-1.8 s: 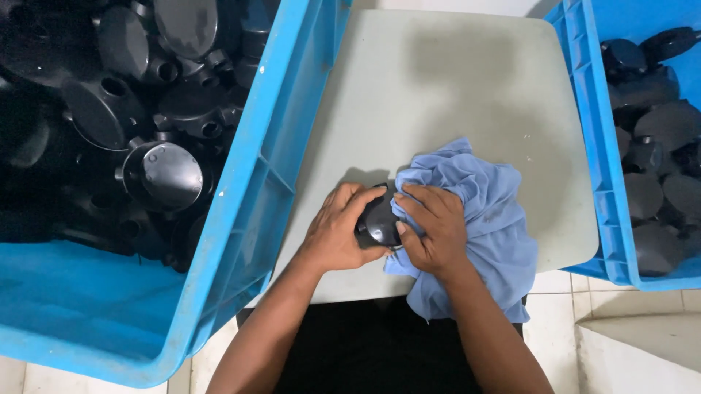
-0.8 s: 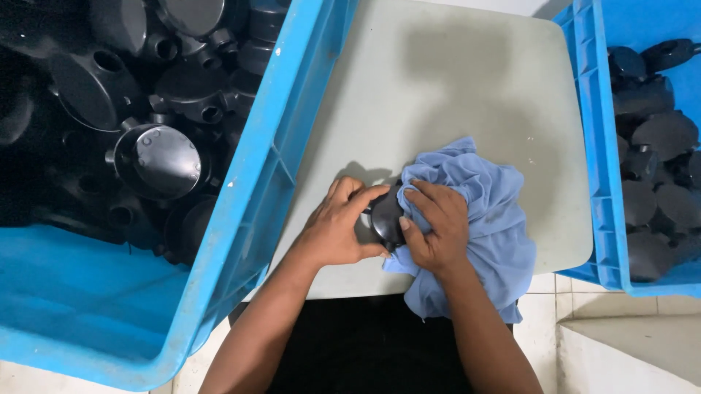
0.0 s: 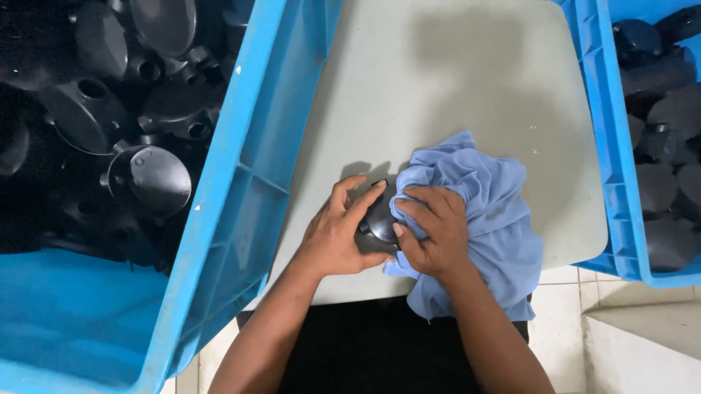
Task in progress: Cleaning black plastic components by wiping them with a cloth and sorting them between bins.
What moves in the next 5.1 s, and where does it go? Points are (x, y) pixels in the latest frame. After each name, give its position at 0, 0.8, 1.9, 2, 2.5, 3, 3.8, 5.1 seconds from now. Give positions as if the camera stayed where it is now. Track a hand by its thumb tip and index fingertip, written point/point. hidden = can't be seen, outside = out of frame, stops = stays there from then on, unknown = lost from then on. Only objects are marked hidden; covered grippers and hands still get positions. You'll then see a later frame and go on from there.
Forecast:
round black plastic junction box: (387, 213) (382, 213) (379, 218) (379, 220) (378, 206) (379, 216) (381, 217) (367, 220)
light blue cloth: (474, 221) (469, 219) (469, 221) (469, 221) (470, 224) (470, 225) (469, 224) (461, 226)
left hand: (386, 258)/(384, 184) (394, 244)/(376, 188) (383, 254)/(379, 195) (383, 250)/(381, 199) (386, 235)/(380, 187) (382, 248)/(380, 195) (392, 252)/(387, 194) (378, 248)/(378, 181)
right hand: (394, 224)/(395, 204) (385, 236)/(385, 205) (400, 222)/(393, 206) (401, 219)/(394, 203) (395, 225)/(392, 201) (396, 222)/(396, 199) (390, 243)/(391, 214) (395, 249)/(375, 242)

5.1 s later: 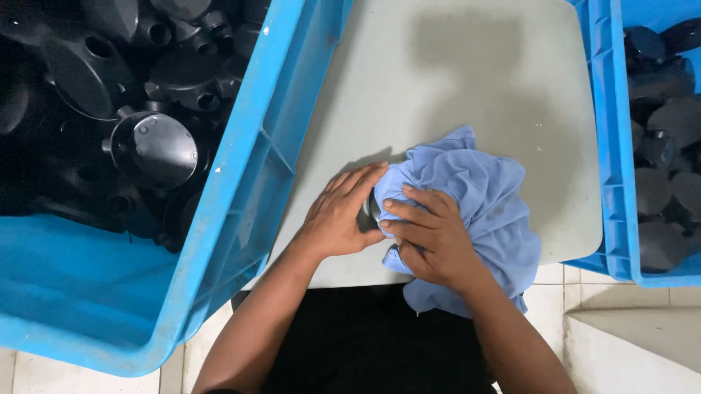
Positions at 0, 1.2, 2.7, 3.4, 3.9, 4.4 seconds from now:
round black plastic junction box: (372, 206) (387, 198) (385, 194) stops
light blue cloth: (467, 216) (478, 213) stops
left hand: (381, 234)/(386, 166) (396, 229)/(388, 176) (388, 221)/(392, 171) (391, 226)/(398, 180) (389, 224)/(397, 181) (390, 224)/(395, 185)
right hand: (399, 236)/(379, 228) (415, 210)/(408, 196) (392, 232)/(391, 203) (396, 228)/(394, 218) (398, 222)/(399, 216) (402, 217)/(407, 189)

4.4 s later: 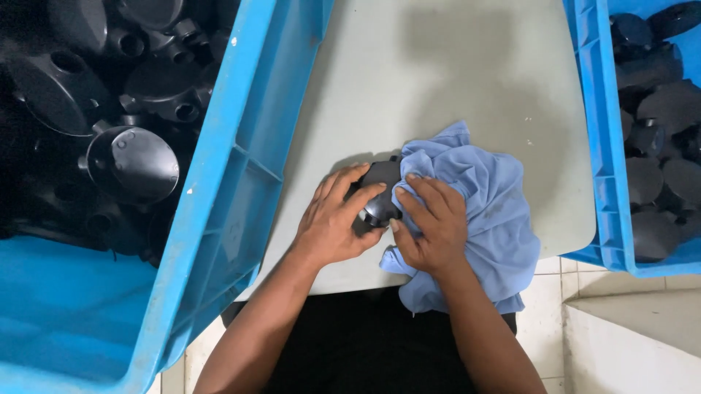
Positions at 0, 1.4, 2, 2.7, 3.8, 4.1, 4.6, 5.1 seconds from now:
left hand: (381, 226)/(384, 187) (375, 226)/(382, 189) (381, 221)/(375, 186) (382, 209)/(362, 176) (380, 215)/(368, 180) stops
right hand: (391, 219)/(396, 191) (407, 203)/(402, 192) (409, 218)/(406, 219) (412, 204)/(418, 202) (410, 216)/(400, 210) (410, 221)/(401, 216) (410, 221)/(399, 217) (415, 218)/(413, 198)

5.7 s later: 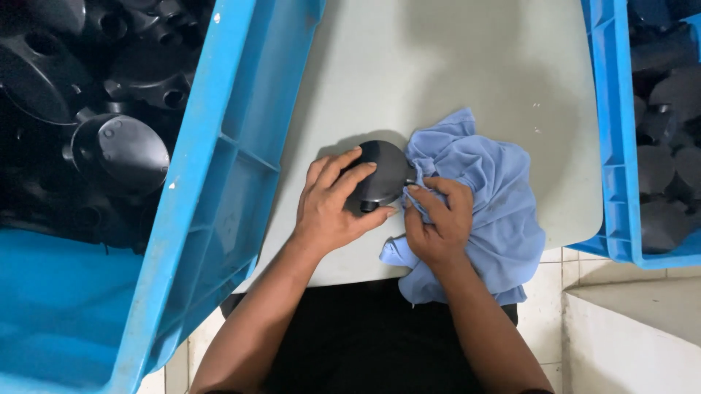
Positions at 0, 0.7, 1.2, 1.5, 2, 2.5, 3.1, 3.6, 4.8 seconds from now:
left hand: (393, 207)/(375, 167) (399, 213)/(379, 164) (399, 215)/(383, 165) (391, 208)/(386, 166) (390, 202)/(379, 160) (387, 204)/(391, 181) (388, 203)/(389, 179) (387, 199)/(383, 167) (392, 201)/(402, 190)
right hand: (417, 195)/(410, 189) (404, 222)/(401, 208) (404, 213)/(392, 213) (414, 201)/(410, 190) (410, 200)/(414, 193) (425, 199)/(423, 188) (412, 205)/(408, 193) (403, 212)/(409, 212) (419, 200)/(420, 197)

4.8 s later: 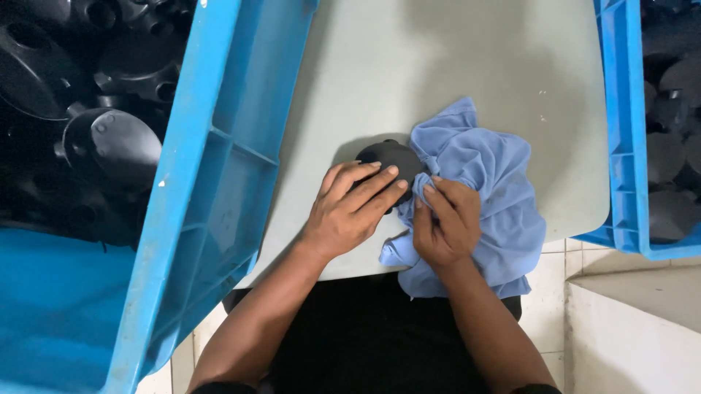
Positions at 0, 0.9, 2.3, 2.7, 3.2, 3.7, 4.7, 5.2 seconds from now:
right hand: (422, 194)/(423, 190) (412, 205)/(408, 196) (420, 202)/(420, 197) (412, 196)/(405, 192) (409, 210)/(404, 199) (418, 209)/(415, 201) (419, 206)/(420, 194) (414, 195)/(416, 191)

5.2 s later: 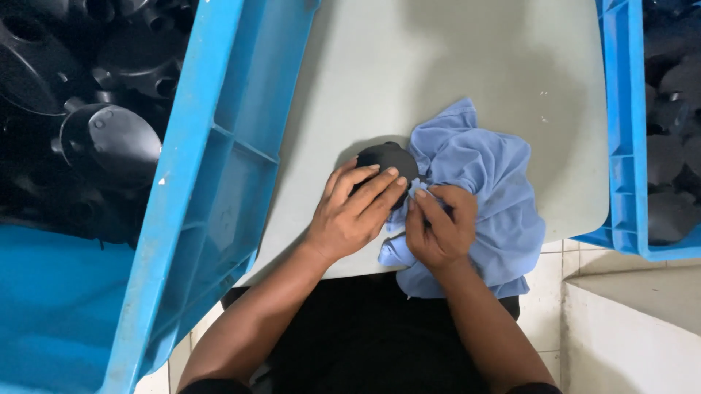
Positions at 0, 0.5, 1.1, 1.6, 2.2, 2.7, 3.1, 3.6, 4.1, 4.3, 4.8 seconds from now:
round black plastic junction box: (387, 175) (388, 174) (388, 174) (394, 173) (395, 174) (414, 173) (414, 181) (405, 171) stops
left hand: (398, 197)/(407, 179) (382, 189)/(399, 172) (395, 193)/(400, 179) (399, 193)/(405, 173) (402, 191)/(405, 167) (409, 198)/(415, 173) (413, 196)/(416, 173) (405, 185)/(406, 164) (403, 186)/(405, 163) (401, 183)/(406, 162) (401, 183)/(401, 166)
right hand: (414, 194)/(416, 191) (422, 200)/(421, 202) (412, 200)/(405, 197) (408, 204)/(399, 201) (420, 189)/(423, 169) (413, 205)/(410, 196) (428, 196)/(430, 184) (435, 183)/(434, 168) (441, 175)/(437, 158) (410, 196)/(404, 183) (431, 183)/(437, 171)

